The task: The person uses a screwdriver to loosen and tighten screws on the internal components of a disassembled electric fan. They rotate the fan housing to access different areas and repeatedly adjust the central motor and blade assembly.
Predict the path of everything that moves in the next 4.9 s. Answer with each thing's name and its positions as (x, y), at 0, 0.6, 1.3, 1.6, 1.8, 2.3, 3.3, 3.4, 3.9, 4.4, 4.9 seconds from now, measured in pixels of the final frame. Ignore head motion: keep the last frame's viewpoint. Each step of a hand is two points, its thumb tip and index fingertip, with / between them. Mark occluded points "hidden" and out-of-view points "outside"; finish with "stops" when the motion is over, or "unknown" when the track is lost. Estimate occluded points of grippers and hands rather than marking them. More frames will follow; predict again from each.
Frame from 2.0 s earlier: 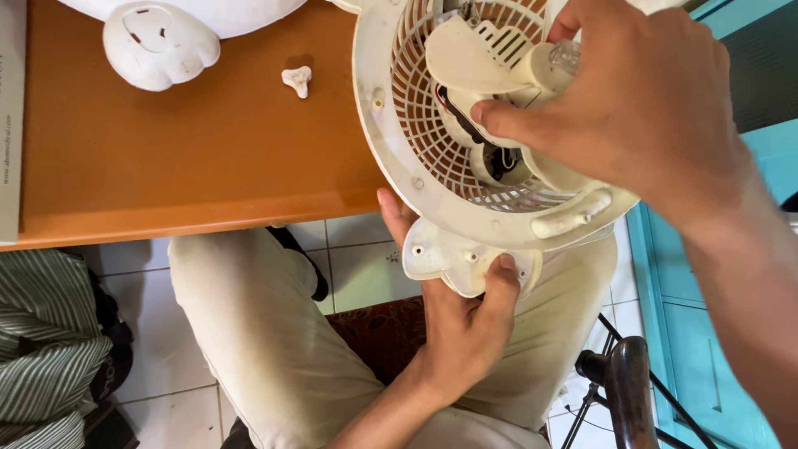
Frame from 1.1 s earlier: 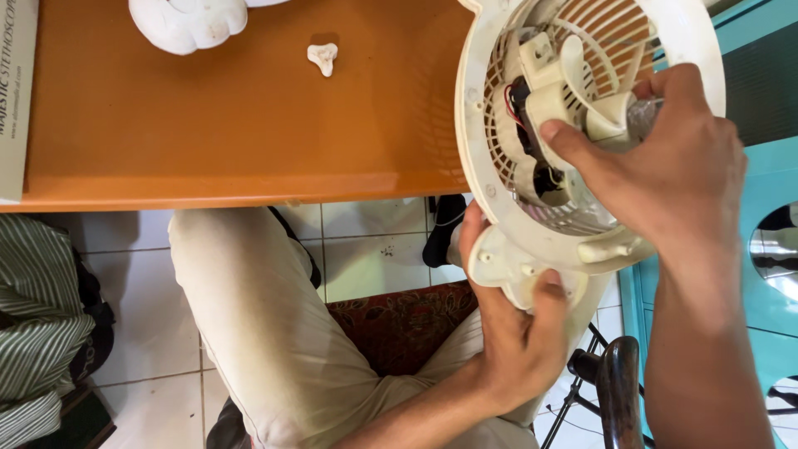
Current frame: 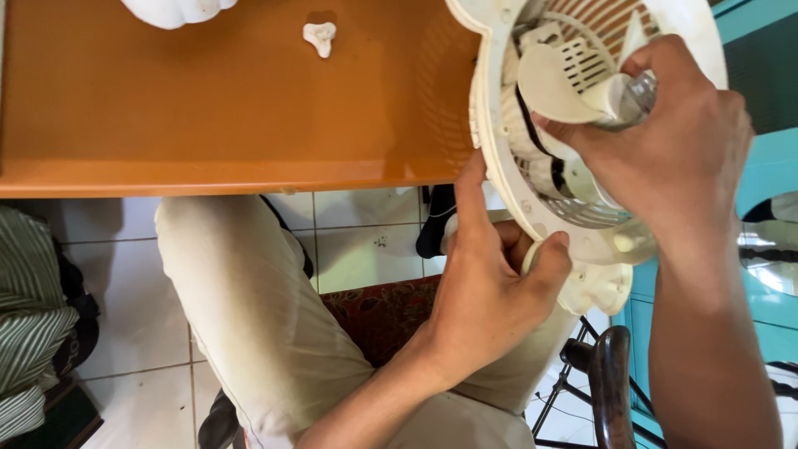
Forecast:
cream fan housing with motor and blades: (589, 106) (579, 99) (589, 104) (582, 108) (585, 102) (599, 107) (627, 91) (615, 97) (584, 108) (585, 123) (575, 124)
clear and yellow tester screwdriver: (641, 91) (618, 90) (657, 81) (639, 81) (636, 66) (637, 59) hidden hidden (623, 145) (620, 142) (596, 179)
left hand: (561, 242)/(489, 147) (545, 237)/(480, 134) (561, 241)/(496, 133) (562, 239)/(489, 125) (559, 238)/(489, 134) (454, 147)/(379, 80) (581, 142)/(521, 104) (579, 164)/(517, 121) (563, 244)/(542, 223) (562, 258)/(538, 220) (545, 259)/(536, 234)
right hand: (554, 119)/(632, 82) (530, 117)/(621, 74) (566, 115)/(629, 51) (557, 115)/(599, 51) (543, 108)/(587, 48) (569, 141)/(578, 20) unknown

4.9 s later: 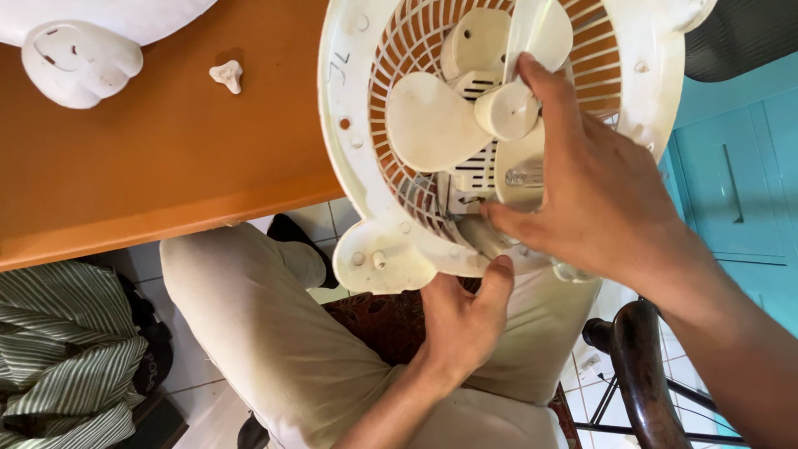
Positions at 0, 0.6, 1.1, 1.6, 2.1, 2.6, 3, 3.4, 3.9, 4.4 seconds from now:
cream fan housing with motor and blades: (499, 118) (490, 120) (484, 113) (499, 110) (501, 105) (503, 109) (502, 106) (499, 104) (496, 102) (503, 109)
clear and yellow tester screwdriver: (526, 176) (521, 199) (516, 198) (526, 188) (529, 175) (759, 156) (640, 154) (563, 134) (551, 136) (544, 111)
left hand: (502, 262)/(493, 237) (500, 266)/(477, 221) (509, 256)/(481, 211) (508, 287)/(479, 247) (465, 274)/(478, 217) (454, 253)/(477, 192) (459, 247)/(479, 179) (462, 250)/(465, 212) (458, 262)/(463, 209) (455, 270)/(452, 275)
right hand: (482, 207)/(530, 57) (465, 219)/(546, 66) (470, 219)/(533, 62) (485, 211)/(535, 65) (491, 212)/(531, 68) (717, 136)/(682, 133) (622, 152)/(619, 139) (542, 135)/(555, 123) (519, 133)/(535, 114) (526, 106)/(547, 114)

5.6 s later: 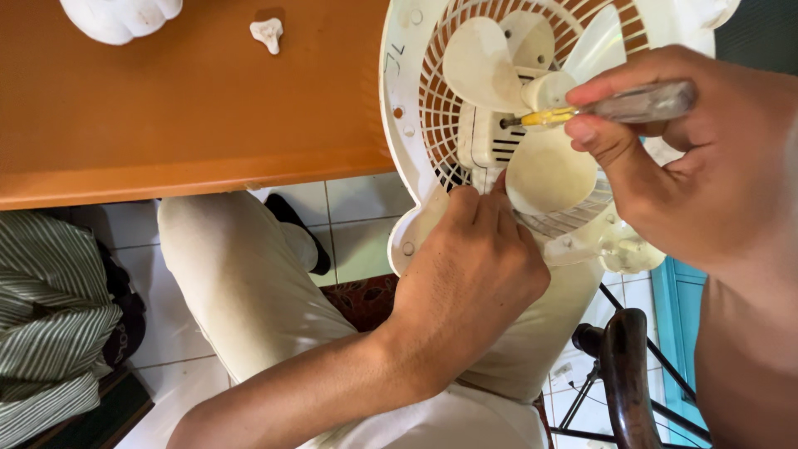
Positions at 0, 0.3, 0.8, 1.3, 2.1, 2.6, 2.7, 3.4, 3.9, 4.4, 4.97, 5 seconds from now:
cream fan housing with motor and blades: (539, 100) (536, 99) (539, 103) (543, 101) (529, 95) (533, 98) (538, 99) (548, 120) (546, 141) (528, 83) (496, 60) (495, 63)
clear and yellow tester screwdriver: (592, 111) (586, 99) (569, 111) (585, 118) (553, 101) (553, 99) (562, 104) (570, 112) (562, 132) (522, 125) (528, 82) (544, 82)
left hand: (482, 260)/(476, 264) (482, 261)/(476, 264) (491, 263)/(482, 257) (487, 263)/(478, 256) (483, 258)/(479, 258) (492, 259)/(489, 251) (494, 259)/(491, 252) (448, 98)/(404, 23) (445, 83)/(424, 65) (394, 117)/(407, 120) (469, 198)/(392, 86) (469, 198)/(389, 87)
right hand: (573, 115)/(585, 94) (560, 116)/(589, 88) (584, 111)/(618, 82) (600, 129)/(634, 107) (568, 115)/(612, 66) (575, 122)/(652, 84) (576, 111)/(646, 90) (576, 134)/(612, 89) (592, 131)/(675, 134) (550, 159)/(561, 125) (556, 83)/(601, 86) (556, 89)/(598, 71)

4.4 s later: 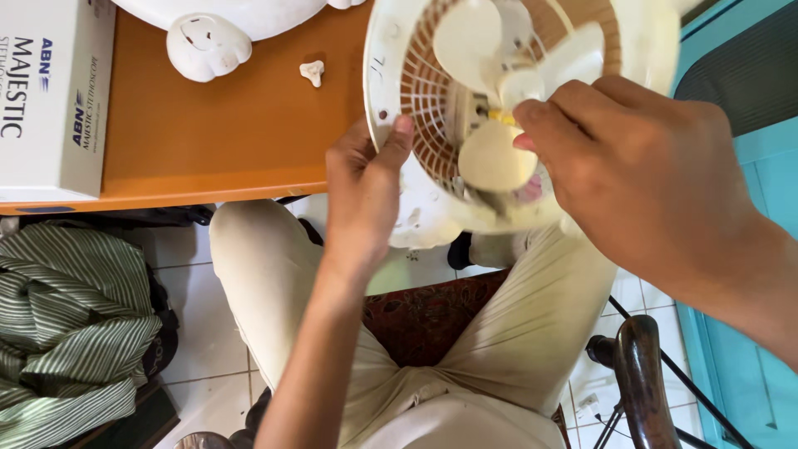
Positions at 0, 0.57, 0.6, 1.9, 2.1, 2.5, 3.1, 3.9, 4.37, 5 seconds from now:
cream fan housing with motor and blades: (514, 90) (490, 75) (489, 78) (502, 78) (497, 77) (503, 78) (514, 84) (507, 79) (513, 83) (513, 90)
clear and yellow tester screwdriver: (509, 118) (517, 93) (529, 92) (521, 97) (543, 96) (528, 104) (550, 108) (526, 105) (533, 110) (555, 117)
left hand: (411, 122)/(421, 127) (473, 186)/(409, 99) (473, 186)/(407, 100) (485, 192)/(418, 111) (482, 194)/(413, 116) (486, 197)/(413, 117) (486, 212)/(425, 137) (489, 208)/(416, 130) (494, 210)/(428, 129) (493, 213)/(421, 137)
right hand: (533, 144)/(538, 116) (539, 92)/(576, 93) (539, 97)/(572, 81) (539, 105)/(577, 98) (536, 109)/(553, 91) (561, 114)/(578, 112) (545, 119)/(571, 108) (537, 115)/(558, 125) (548, 125)/(574, 122) (539, 132)/(578, 122)

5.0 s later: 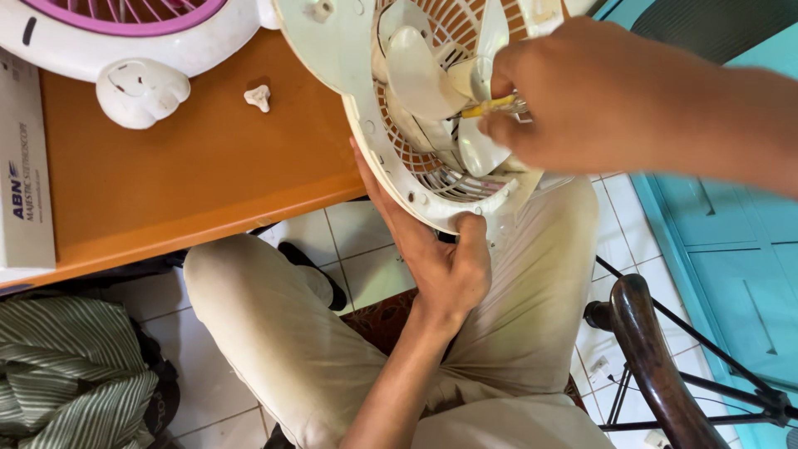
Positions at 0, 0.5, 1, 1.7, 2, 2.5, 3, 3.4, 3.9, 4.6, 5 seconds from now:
cream fan housing with motor and blades: (451, 87) (447, 90) (455, 90) (446, 84) (456, 84) (419, 104) (444, 102) (447, 104) (456, 100) (454, 114) (461, 120)
clear and yellow tester screwdriver: (501, 105) (494, 111) (484, 115) (538, 113) (594, 131) (570, 124) (530, 112) (544, 105) (562, 100) (569, 123) (563, 133)
left hand: (461, 214)/(369, 154) (461, 220)/(365, 157) (465, 220)/(382, 160) (449, 220)/(361, 151) (439, 221)/(384, 162) (405, 233)/(373, 197) (428, 241)/(380, 201) (432, 246)/(380, 202) (443, 245)/(402, 203) (444, 251)/(404, 214) (449, 257)/(435, 237)
right hand: (488, 123)/(526, 104) (493, 126)/(514, 108) (504, 129)/(525, 130) (556, 137)/(573, 112) (598, 138)/(604, 128) (559, 136)/(569, 110) (527, 132)/(539, 118) (537, 122)/(548, 97) (564, 105)/(603, 95) (578, 146)/(599, 100) (573, 147)/(606, 141)

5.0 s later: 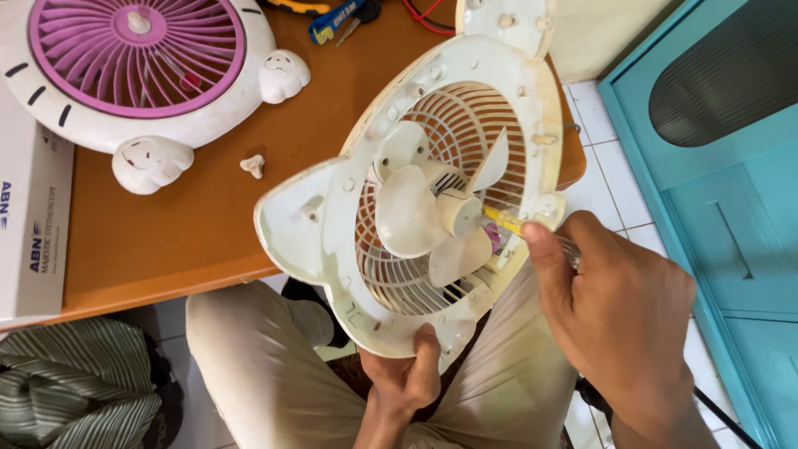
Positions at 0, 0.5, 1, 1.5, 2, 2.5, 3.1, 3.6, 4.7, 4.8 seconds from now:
cream fan housing with motor and blades: (439, 200) (445, 201) (432, 202) (391, 186) (391, 187) (400, 177) stops
clear and yellow tester screwdriver: (526, 229) (538, 230) (515, 242) (439, 166) (449, 149) (473, 141) (464, 179) (461, 165) (464, 163) (456, 174)
left hand: (421, 330)/(405, 313) (430, 340)/(366, 294) (418, 335)/(378, 291) (372, 286)/(323, 232) (286, 226)/(232, 180) (304, 226)/(331, 180) (309, 248)/(302, 173) (310, 247)/(302, 172) (316, 248)/(303, 172) (316, 249)/(302, 170)
right hand: (534, 245)/(568, 241) (535, 250)/(577, 221) (511, 254)/(547, 233) (438, 164)/(469, 135) (444, 127)/(472, 79) (483, 149)/(500, 105) (479, 160)/(523, 136) (483, 167)/(519, 121) (471, 180)/(486, 126) (468, 168)/(515, 138)

